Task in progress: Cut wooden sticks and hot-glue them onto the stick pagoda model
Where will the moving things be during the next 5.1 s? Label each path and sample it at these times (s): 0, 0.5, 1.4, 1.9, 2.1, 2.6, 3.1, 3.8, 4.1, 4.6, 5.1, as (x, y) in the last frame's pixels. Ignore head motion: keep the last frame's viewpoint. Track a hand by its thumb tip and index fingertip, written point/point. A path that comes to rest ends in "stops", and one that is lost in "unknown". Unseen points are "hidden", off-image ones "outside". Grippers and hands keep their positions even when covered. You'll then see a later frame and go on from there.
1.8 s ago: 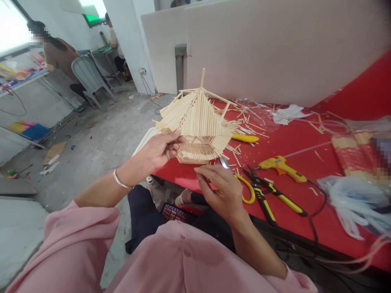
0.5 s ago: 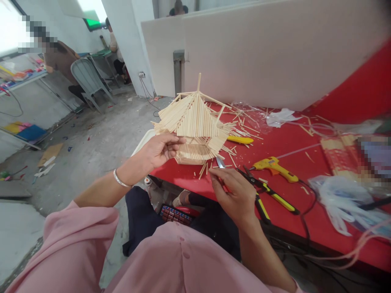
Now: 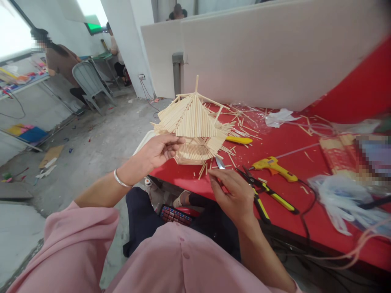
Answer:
short wooden stick piece: hidden hidden hidden hidden hidden hidden hidden hidden hidden (198, 173) (215, 173)
left hand: (178, 140)/(180, 138) (178, 140)/(181, 138) (205, 178)/(208, 178) unknown
right hand: (213, 178)/(207, 173) (216, 180)/(208, 175) (244, 189)/(242, 186) (197, 186)/(191, 179) (173, 189)/(170, 180) (239, 178)/(238, 173) (210, 180)/(208, 180) (204, 182)/(202, 181) (213, 183)/(210, 181) (227, 187)/(224, 185) (281, 176)/(283, 167)

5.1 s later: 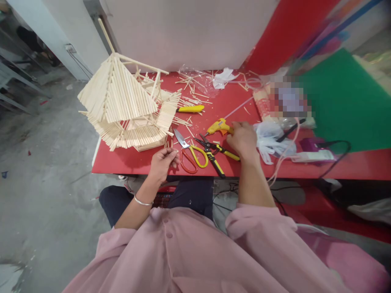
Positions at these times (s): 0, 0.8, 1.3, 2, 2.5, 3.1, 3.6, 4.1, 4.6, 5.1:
yellow hot glue gun: (221, 127) (215, 83) (156, 84) (145, 87) (144, 88) (205, 109) (217, 130) stops
short wooden stick piece: (175, 151) (114, 147) (116, 126) (116, 123) (114, 124) (134, 157) (174, 154) (180, 147) (172, 144) hidden
left hand: (180, 152)/(176, 153) (117, 145)/(117, 152) (115, 126)/(113, 127) (116, 125)/(114, 126) (115, 126)/(113, 128) (132, 159)/(134, 159) (176, 154)/(173, 157) (182, 147)/(178, 149) (175, 150)/(175, 144) (199, 124)/(208, 120)
right hand: (230, 134)/(230, 126) (205, 115)/(214, 93) (148, 107)/(167, 69) (144, 108)/(156, 73) (145, 109)/(156, 76) (199, 125)/(211, 108) (218, 133)/(223, 127) (195, 160)/(190, 150) (216, 145)/(210, 144) (209, 100)/(202, 99)

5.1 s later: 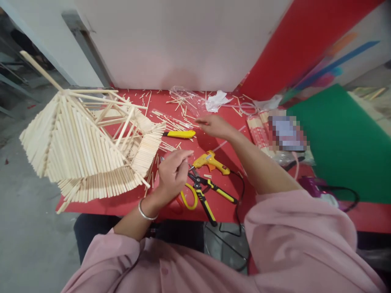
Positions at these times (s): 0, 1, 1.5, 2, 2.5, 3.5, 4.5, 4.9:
short wooden stick piece: hidden hidden hidden hidden (174, 108) (142, 199) (140, 208) (140, 207)
left hand: (186, 161)/(195, 158) (186, 160)/(175, 139) (181, 155)/(174, 141) (178, 154)/(174, 143) (179, 149)/(179, 145) (140, 194)/(139, 188) (140, 210)/(140, 217) (140, 208)/(139, 214)
right hand: (201, 125)/(193, 123) (178, 105)/(177, 101) unknown

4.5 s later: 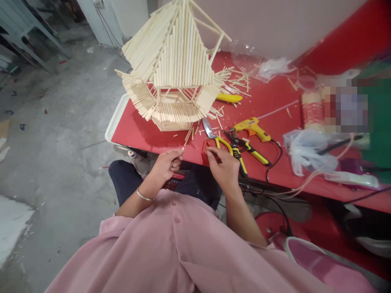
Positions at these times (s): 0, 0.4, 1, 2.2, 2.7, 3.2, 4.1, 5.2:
yellow hot glue gun: (252, 127) (252, 127) (252, 127) hidden hidden hidden (218, 53) (208, 49)
short wooden stick piece: (183, 150) (182, 149) (184, 151) (147, 90) (152, 90) (155, 90) stops
left hand: (184, 150)/(180, 157) (184, 149)/(179, 156) (183, 150)/(183, 155) (153, 92)/(147, 101) (156, 89)/(150, 97) (156, 89)/(151, 94) (155, 92)/(151, 95) (156, 91)/(153, 98)
right hand: (209, 152)/(205, 149) (200, 152)/(197, 150) (186, 152)/(182, 148) unknown

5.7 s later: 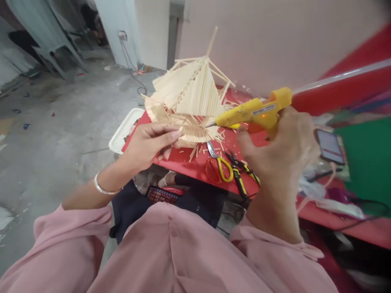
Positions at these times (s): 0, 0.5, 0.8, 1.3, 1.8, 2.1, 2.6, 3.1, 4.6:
yellow hot glue gun: (257, 113) (246, 146) stops
red and yellow handled scissors: (216, 161) (216, 161) (216, 159) (233, 183) (233, 188) (229, 185) (226, 182) (225, 181) (232, 167)
short wooden stick piece: (181, 129) (207, 167) (207, 164) (215, 165) (220, 170) (218, 164) stops
left hand: (183, 134)/(180, 136) (211, 169)/(205, 171) (209, 165)/(206, 168) (218, 167)/(214, 171) (226, 170)/(218, 175) (225, 165)/(217, 171) (222, 163)/(214, 168) stops
right hand: (240, 130)/(270, 111) (246, 150)/(254, 146) (217, 170)/(219, 158) (218, 188)/(226, 171) (221, 195)/(217, 179) (218, 189)/(215, 178) (216, 187)/(215, 176) (215, 185)/(216, 174) (217, 168)/(223, 156)

